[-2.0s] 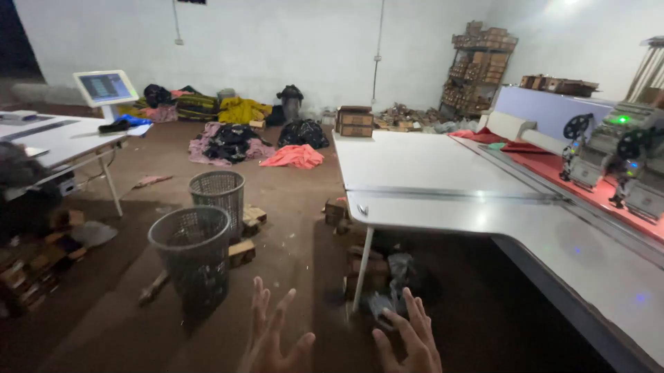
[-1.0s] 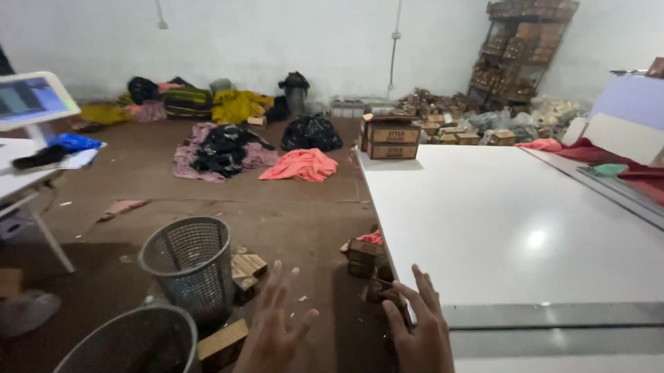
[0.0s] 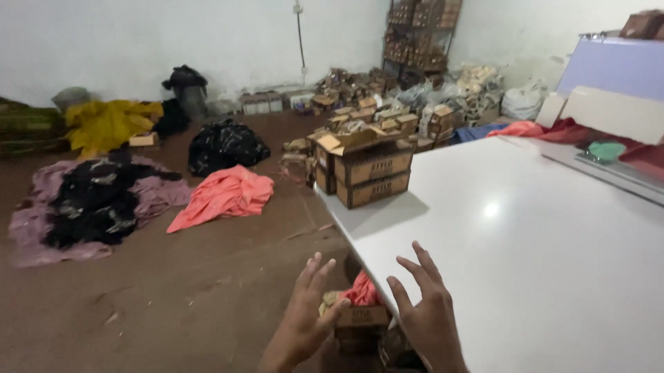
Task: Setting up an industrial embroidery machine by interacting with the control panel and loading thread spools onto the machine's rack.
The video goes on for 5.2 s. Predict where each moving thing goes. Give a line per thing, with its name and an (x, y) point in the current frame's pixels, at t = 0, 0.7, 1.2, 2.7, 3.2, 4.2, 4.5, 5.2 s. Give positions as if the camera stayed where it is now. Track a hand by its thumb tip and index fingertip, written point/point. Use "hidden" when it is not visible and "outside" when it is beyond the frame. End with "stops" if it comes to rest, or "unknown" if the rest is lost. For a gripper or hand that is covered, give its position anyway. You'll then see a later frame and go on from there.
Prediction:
brown STYLO thread box: (373, 166) (373, 166) (373, 166) (427, 190) (478, 221) (464, 197) (473, 221) (482, 238)
brown STYLO thread box: (373, 191) (373, 191) (373, 191) (420, 233) (458, 268) (454, 274) stops
brown STYLO thread box: (337, 148) (337, 148) (350, 140) (353, 148) stops
left hand: (346, 301)/(334, 262) (362, 195)/(360, 179) (351, 148)/(346, 138) (385, 173)/(391, 199) (433, 186)/(441, 212) (452, 164)/(450, 152) (463, 202)/(465, 188) (423, 203)/(431, 200)
right hand: (391, 281)/(395, 260) (384, 176)/(390, 167) (382, 149)/(389, 145) (467, 196)/(489, 219) (511, 244)/(531, 265) (519, 194)/(552, 203) (498, 222)/(534, 227) (565, 280)/(571, 282)

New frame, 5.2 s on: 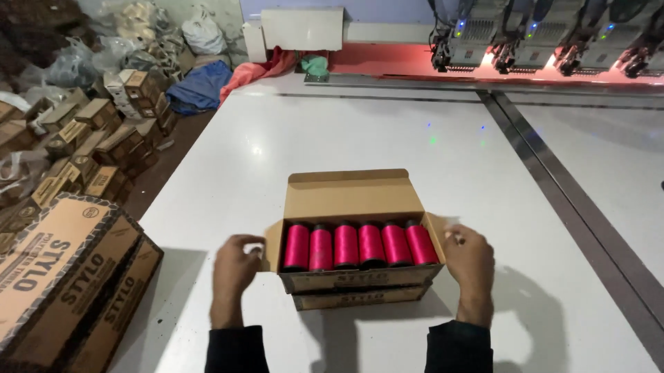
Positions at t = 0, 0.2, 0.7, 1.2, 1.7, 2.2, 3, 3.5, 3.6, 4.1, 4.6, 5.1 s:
pink thread spool: (321, 249) (321, 249) (321, 249) (321, 249) (318, 245) (324, 257) (325, 215) (345, 197) (346, 198) (356, 192) (389, 187) (333, 230)
left hand: (259, 251)/(263, 239) (270, 262)/(282, 253) (261, 265)/(271, 257) (312, 245)/(306, 246) (302, 279)/(306, 276) (304, 273)/(302, 267) (326, 241)/(305, 198) (310, 216)/(322, 224) (299, 212)/(313, 220) (326, 223)/(336, 227) (299, 217)/(313, 221) (293, 226)/(296, 228)
right hand: (448, 233)/(445, 228) (444, 237)/(433, 249) (426, 233)/(436, 234) (375, 237)/(378, 220) (308, 236)/(322, 226) (317, 248)/(322, 226) (345, 214)/(347, 188) (346, 213)/(363, 181) (348, 215)/(364, 183) (361, 207)/(371, 188) (393, 190)/(409, 188) (325, 225)/(348, 212)

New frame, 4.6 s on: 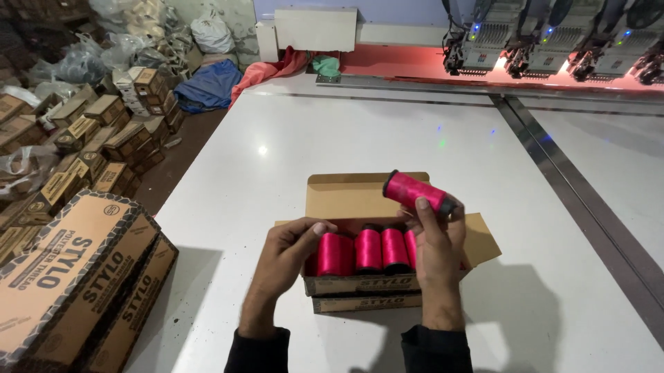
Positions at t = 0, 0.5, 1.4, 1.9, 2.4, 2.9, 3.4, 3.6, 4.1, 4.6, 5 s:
brown STYLO thread box: (378, 254) (378, 254) (380, 254) (376, 255) (379, 254) (450, 253) (544, 286) (524, 299) (517, 295) (519, 292) (514, 289)
brown STYLO thread box: (369, 303) (369, 303) (369, 303) (369, 303) (369, 303) (369, 303) (369, 303) (369, 303) (384, 276) (432, 285) (456, 296)
pink thread spool: (417, 194) (357, 235) (350, 244) (347, 251) (347, 251) hidden hidden hidden hidden hidden hidden
left hand: (328, 223)/(341, 228) (318, 231)/(320, 233) (310, 241)/(288, 227) (316, 245)/(299, 224) (314, 249)/(307, 218) (376, 247)/(391, 241) (524, 337)/(532, 313) (491, 366)/(509, 331) (381, 299)/(384, 247) (457, 291)/(416, 252) (455, 243)/(425, 249)
right hand: (422, 197)/(437, 195) (349, 231)/(370, 217) (328, 240)/(345, 221) (396, 231)/(420, 215) (480, 237)/(483, 231) (534, 267)/(523, 264) (551, 289)/(538, 289) (538, 304)/(539, 305) (533, 303)/(535, 300) (484, 297)/(527, 281) (470, 297)/(527, 275)

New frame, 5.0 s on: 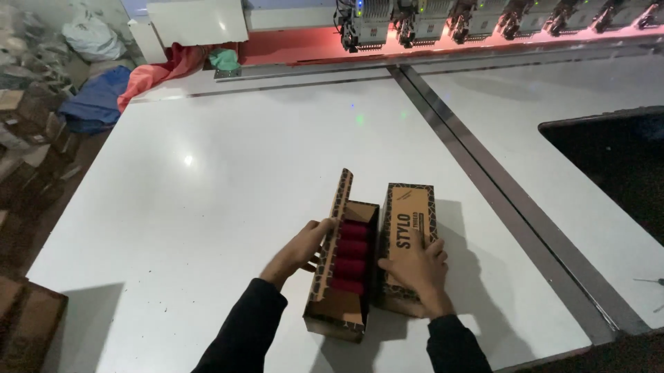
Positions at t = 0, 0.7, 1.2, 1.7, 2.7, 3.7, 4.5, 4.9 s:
brown STYLO thread box: (408, 243) (407, 243) (410, 242) (406, 250) (435, 358) hidden hidden hidden
brown STYLO thread box: (344, 265) (343, 260) (344, 259) (350, 256) (362, 355) hidden hidden hidden
left hand: (340, 216)/(326, 227) (372, 259)/(342, 233) (379, 267)/(344, 231) (359, 275)/(337, 256) outside unknown
right hand: (373, 260)/(418, 228) (402, 249)/(430, 228) (385, 255)/(421, 233) (374, 276)/(411, 258) outside unknown

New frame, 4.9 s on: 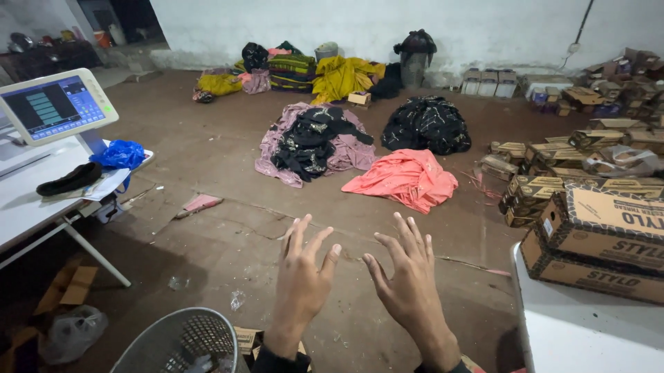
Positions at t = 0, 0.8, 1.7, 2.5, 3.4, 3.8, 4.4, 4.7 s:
left hand: (337, 247)/(332, 228) (332, 248)/(328, 231) (207, 328)/(203, 294) unknown
right hand: (367, 258)/(374, 239) (364, 257)/(371, 238) (291, 329)/(299, 299) unknown

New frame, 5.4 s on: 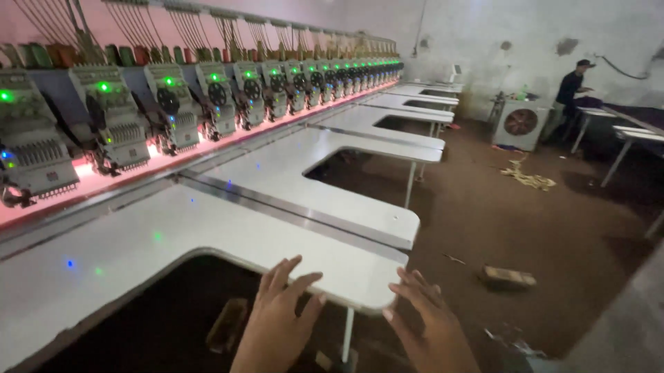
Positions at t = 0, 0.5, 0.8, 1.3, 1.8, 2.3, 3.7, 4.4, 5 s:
left hand: (322, 296)/(319, 277) (401, 221)/(395, 214) (421, 200)/(416, 196) (443, 151)/(439, 144) (465, 121)/(461, 116) (477, 104)/(475, 99) (487, 88)/(486, 86) (485, 84)/(485, 83) (480, 82)/(479, 80)
right hand: (389, 314)/(390, 290) (437, 217)/(432, 208) (457, 198)/(456, 183) (472, 154)/(470, 149) (490, 125)/(491, 120) (496, 107)/(497, 104) (500, 90)/(503, 87) (495, 86)/(496, 83) (489, 83)/(491, 80)

